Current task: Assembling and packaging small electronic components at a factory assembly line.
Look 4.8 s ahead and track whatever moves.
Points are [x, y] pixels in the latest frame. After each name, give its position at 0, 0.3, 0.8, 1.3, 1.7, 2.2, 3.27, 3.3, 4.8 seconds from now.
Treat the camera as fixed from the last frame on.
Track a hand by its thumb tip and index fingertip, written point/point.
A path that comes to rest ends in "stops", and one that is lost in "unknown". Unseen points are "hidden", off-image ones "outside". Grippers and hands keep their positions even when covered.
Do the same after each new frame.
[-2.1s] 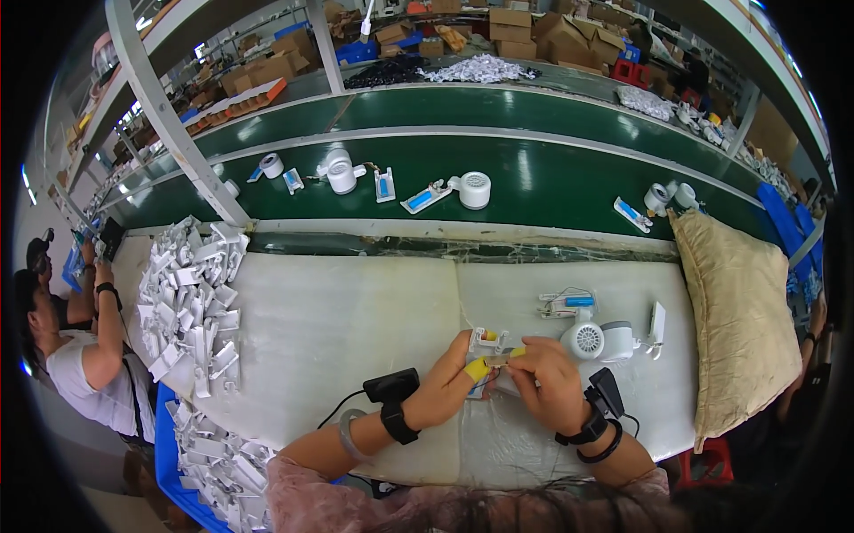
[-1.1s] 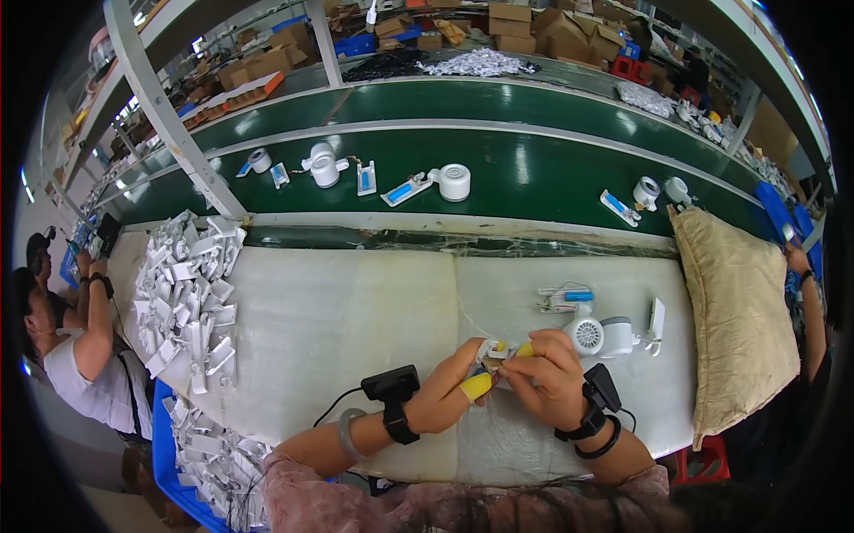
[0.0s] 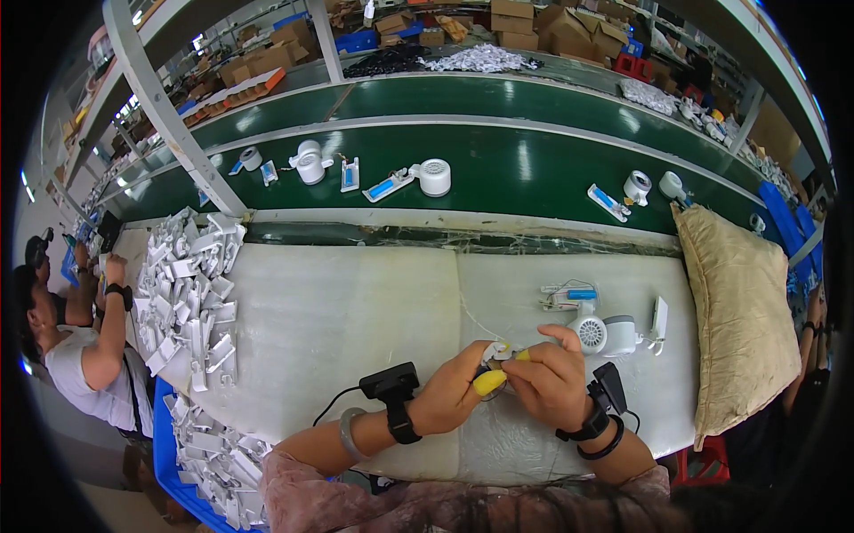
white mini fan with open handle and blue battery: [498, 362] [501, 361] [503, 362] [499, 365] [511, 364] [505, 356] [398, 132] stops
white mini fan with open handle and blue battery: [316, 169] [316, 169] [316, 169] [316, 169] [316, 169] [316, 169] [279, 166] [279, 167] [303, 218]
white mini fan with round grille and blue battery: [304, 152] [304, 152] [304, 152] [304, 152] [304, 152] [304, 152] [272, 154] [272, 154] [270, 244]
left hand: [499, 373]/[503, 350] [499, 377]/[501, 352] [498, 378]/[503, 349] [499, 382]/[503, 352] [496, 382]/[501, 351] [490, 377]/[499, 349] [282, 178]/[261, 163] [282, 176]/[259, 161] [294, 241]/[314, 199]
right hand: [509, 374]/[510, 367] [509, 373]/[509, 366] [508, 372]/[508, 367] [510, 377]/[510, 374] [507, 376]/[508, 370] [502, 377]/[503, 371] [508, 371]/[507, 347] [508, 371]/[508, 347] [497, 360]/[497, 342]

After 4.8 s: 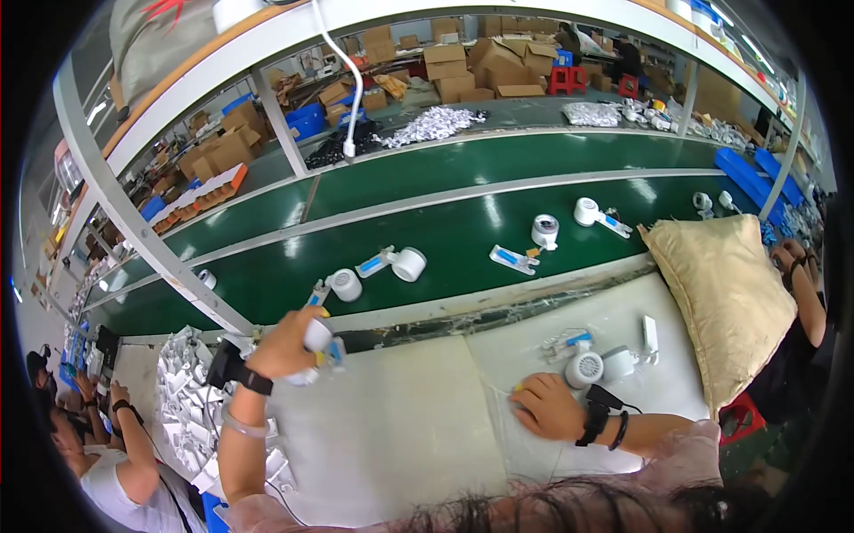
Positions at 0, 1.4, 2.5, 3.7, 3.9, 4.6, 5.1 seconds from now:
white mini fan with open handle and blue battery: [319, 338] [523, 391] stops
white mini fan with round grille and blue battery: [302, 373] hidden hidden [533, 433] stops
white mini fan with open handle and blue battery: [536, 240] [517, 240] [541, 356] [520, 360] [523, 353] [536, 349] [541, 357]
left hand: [314, 357]/[321, 315] [487, 286]/[482, 269] [508, 373]/[513, 337] [483, 343]/[481, 335] [499, 352]/[497, 337] [528, 368]/[523, 339] [539, 376]/[535, 348]
right hand: [520, 412]/[516, 398] [503, 263]/[505, 261] [535, 376]/[541, 365] [544, 362]/[546, 350] [541, 360]/[541, 346] [548, 366]/[549, 355] [550, 369]/[548, 362]

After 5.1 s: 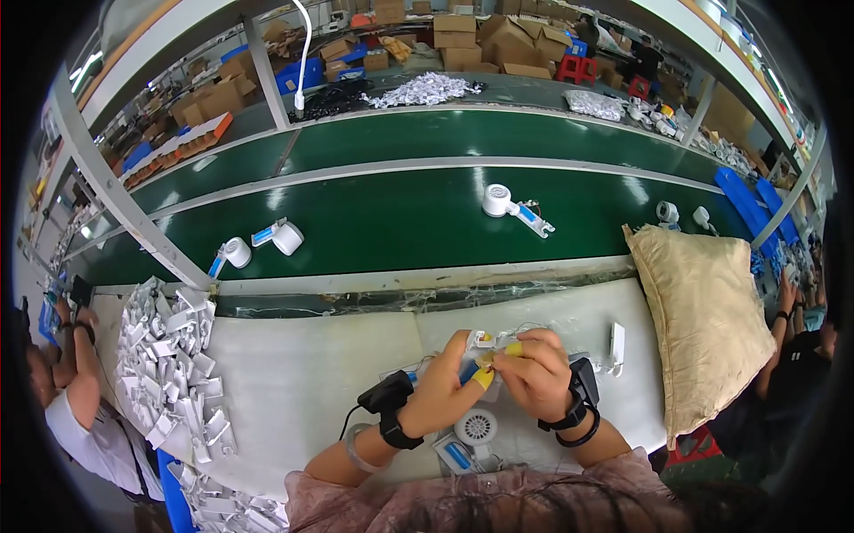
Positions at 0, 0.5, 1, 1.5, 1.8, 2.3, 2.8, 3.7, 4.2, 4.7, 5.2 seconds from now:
white mini fan with open handle and blue battery: [483, 356] [479, 360] [490, 358] [487, 361] [488, 359] [441, 313] [343, 225] [325, 231] stops
white mini fan with open handle and blue battery: [508, 207] [508, 207] [508, 207] [508, 207] [508, 207] [508, 207] [457, 207] [443, 293] [452, 336] [465, 337] [479, 341]
left hand: [487, 372]/[486, 341] [489, 374]/[485, 346] [492, 376]/[487, 342] [489, 369]/[488, 343] [486, 372]/[487, 346] [428, 286]/[436, 292] [351, 248]/[339, 224] [460, 307]/[448, 268] [451, 349]/[459, 319] [464, 339]/[475, 322] [468, 348]/[475, 323]
right hand: [499, 366]/[497, 359] [499, 366]/[497, 358] [497, 366]/[500, 360] [502, 363]/[503, 359] [498, 367]/[499, 360] [499, 306]/[499, 294] [482, 238]/[495, 224] [448, 337]/[433, 319] [490, 377]/[466, 380] [501, 341]/[503, 331] [489, 350]/[491, 342]

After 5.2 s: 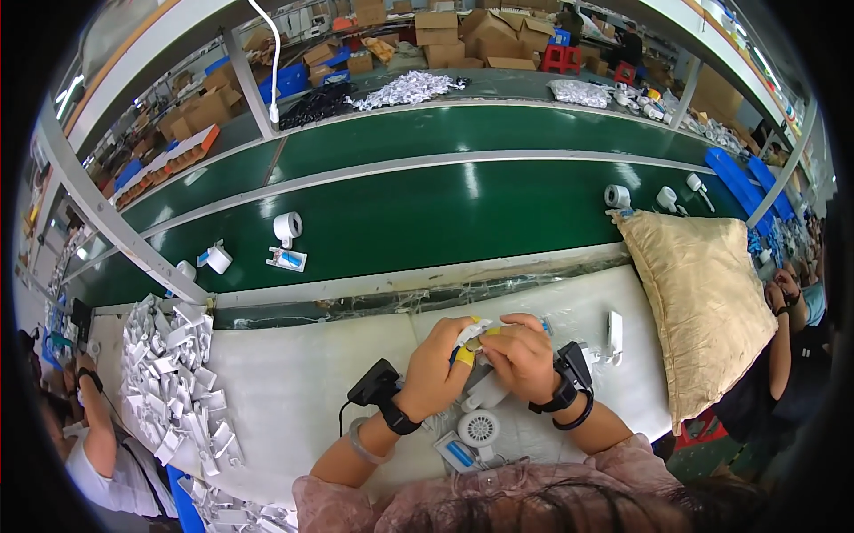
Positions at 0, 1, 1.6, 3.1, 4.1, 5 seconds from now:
white mini fan with open handle and blue battery: [474, 338] [473, 335] [468, 334] [477, 317] [299, 207] [299, 207]
white mini fan with open handle and blue battery: [617, 200] [617, 200] [617, 200] [617, 200] [563, 239] [483, 348]
left hand: [464, 346]/[470, 321] [470, 348]/[479, 328] [469, 350]/[478, 330] [449, 312]/[459, 310] [422, 301]/[415, 275] [466, 354]/[473, 328]
right hand: [485, 347]/[487, 339] [493, 350]/[489, 344] [492, 349]/[489, 344] [497, 326]/[501, 315] [557, 221]/[563, 225] [500, 369]/[488, 367]

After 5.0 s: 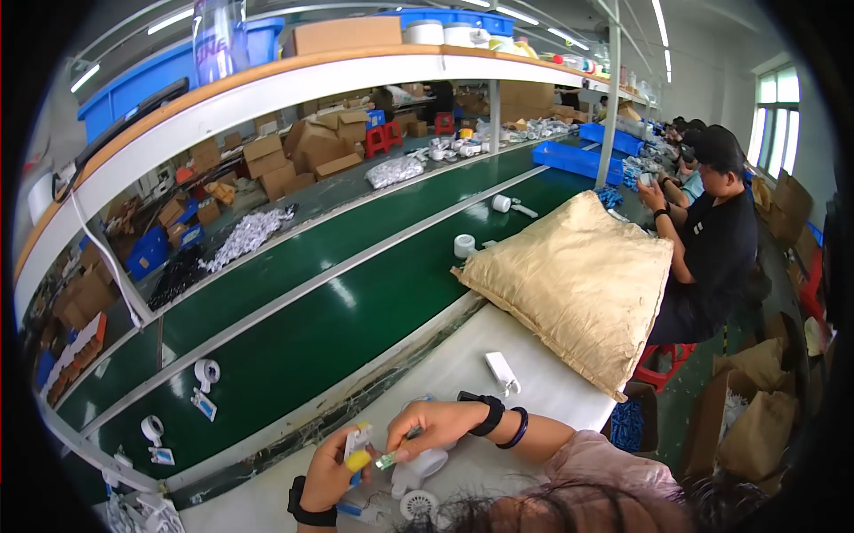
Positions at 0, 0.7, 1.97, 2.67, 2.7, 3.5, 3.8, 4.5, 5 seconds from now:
white mini fan with open handle and blue battery: [363, 448] [330, 436] [335, 434] [336, 432] [337, 432] [241, 379] [215, 396] stops
white mini fan with open handle and blue battery: [466, 247] [466, 247] [466, 247] [466, 247] [466, 247] [437, 267] [433, 286] [363, 428] [360, 443]
left hand: [370, 455]/[367, 431] [372, 441]/[369, 420] [381, 447]/[375, 423] [385, 446]/[374, 422] [384, 445]/[375, 422] [282, 403]/[264, 386] [330, 421]/[318, 403] [389, 441]/[387, 423] [378, 429]/[379, 413]
right hand: [398, 454]/[392, 457] [391, 436]/[388, 433] [394, 434]/[387, 432] [392, 437]/[388, 434] [392, 437]/[388, 434] [445, 298]/[440, 285] [434, 305]/[427, 305] [411, 418]/[388, 410] [403, 435]/[394, 431]

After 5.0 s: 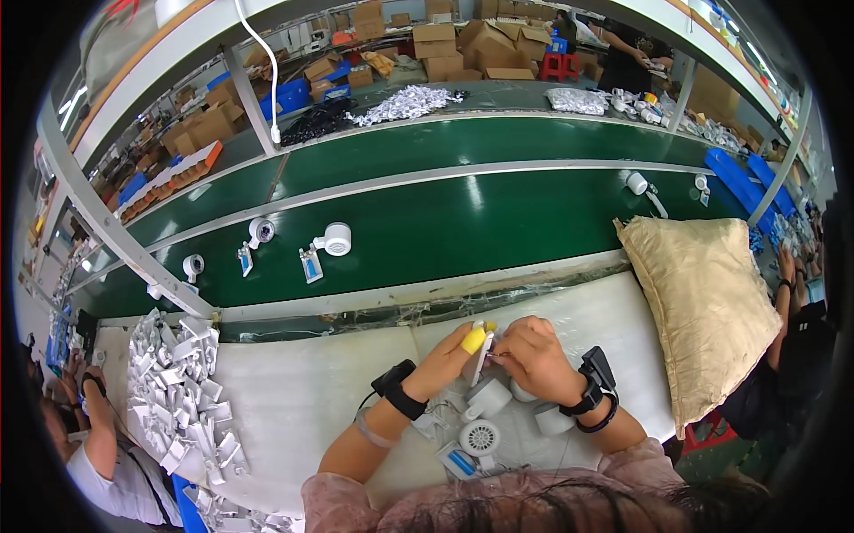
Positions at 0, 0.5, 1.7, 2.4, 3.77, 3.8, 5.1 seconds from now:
white mini fan with open handle and blue battery: [480, 354] [493, 343] [499, 346] [501, 346] [507, 343] [507, 343] [389, 238]
left hand: [481, 343]/[487, 327] [491, 356]/[496, 343] [489, 363]/[499, 338] [495, 373]/[498, 341] [504, 371]/[505, 340] [505, 371]/[505, 340] [411, 292]/[397, 258]
right hand: [503, 360]/[500, 352] [507, 356]/[512, 349] [509, 363]/[511, 357] [511, 361]/[511, 355] [509, 366]/[510, 357] [509, 366]/[510, 357] [541, 342]/[540, 336]

